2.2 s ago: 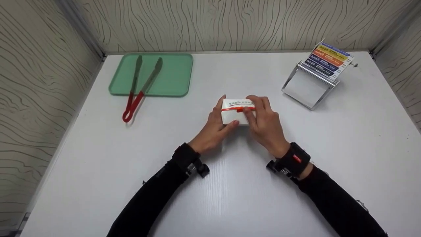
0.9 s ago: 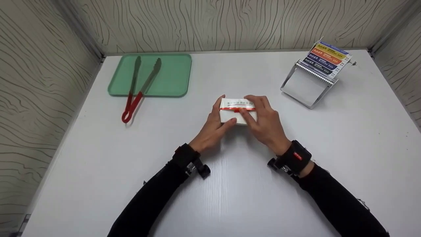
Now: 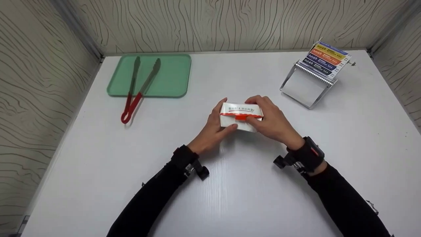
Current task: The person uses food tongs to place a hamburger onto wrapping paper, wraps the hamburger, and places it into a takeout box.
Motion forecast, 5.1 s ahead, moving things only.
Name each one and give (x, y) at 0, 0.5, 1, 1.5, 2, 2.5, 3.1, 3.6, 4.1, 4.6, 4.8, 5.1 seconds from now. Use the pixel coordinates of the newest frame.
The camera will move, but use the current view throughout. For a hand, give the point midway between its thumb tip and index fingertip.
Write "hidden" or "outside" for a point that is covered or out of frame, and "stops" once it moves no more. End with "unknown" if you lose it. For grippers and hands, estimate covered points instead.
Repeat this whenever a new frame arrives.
orange and white burger takeout box: (241, 117) (240, 118) (239, 118) (239, 117) (239, 117) (234, 118) stops
left hand: (236, 118) (234, 119) (234, 129) (241, 128) (242, 128) (235, 126) (233, 132) (230, 131) (224, 120) (229, 127) (233, 133) (231, 135)
right hand: (252, 117) (250, 119) (249, 117) (250, 119) (249, 117) (243, 117) stops

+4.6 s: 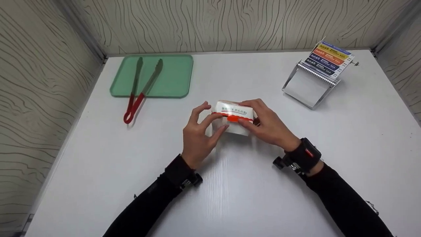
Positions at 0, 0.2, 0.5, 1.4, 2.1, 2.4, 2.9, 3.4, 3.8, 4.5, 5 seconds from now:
left hand: (231, 128) (235, 133) (233, 136) (233, 135) (225, 125) (224, 122) (224, 123) (227, 126) (224, 126) (226, 128) (229, 132)

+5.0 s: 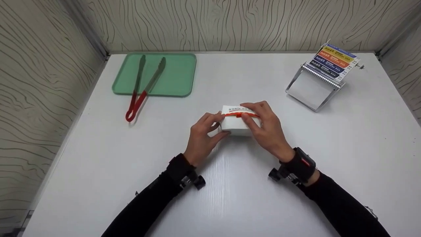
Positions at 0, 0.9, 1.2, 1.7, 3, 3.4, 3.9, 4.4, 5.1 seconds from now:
right hand: (246, 116) (246, 116) (248, 116) (249, 115) (248, 117) (248, 118) (246, 125) (247, 131) (255, 121)

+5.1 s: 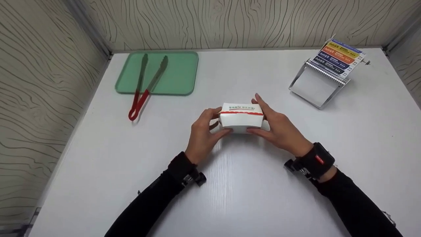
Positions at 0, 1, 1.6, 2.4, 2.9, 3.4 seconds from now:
left hand: (233, 126) (235, 120) (235, 120) stops

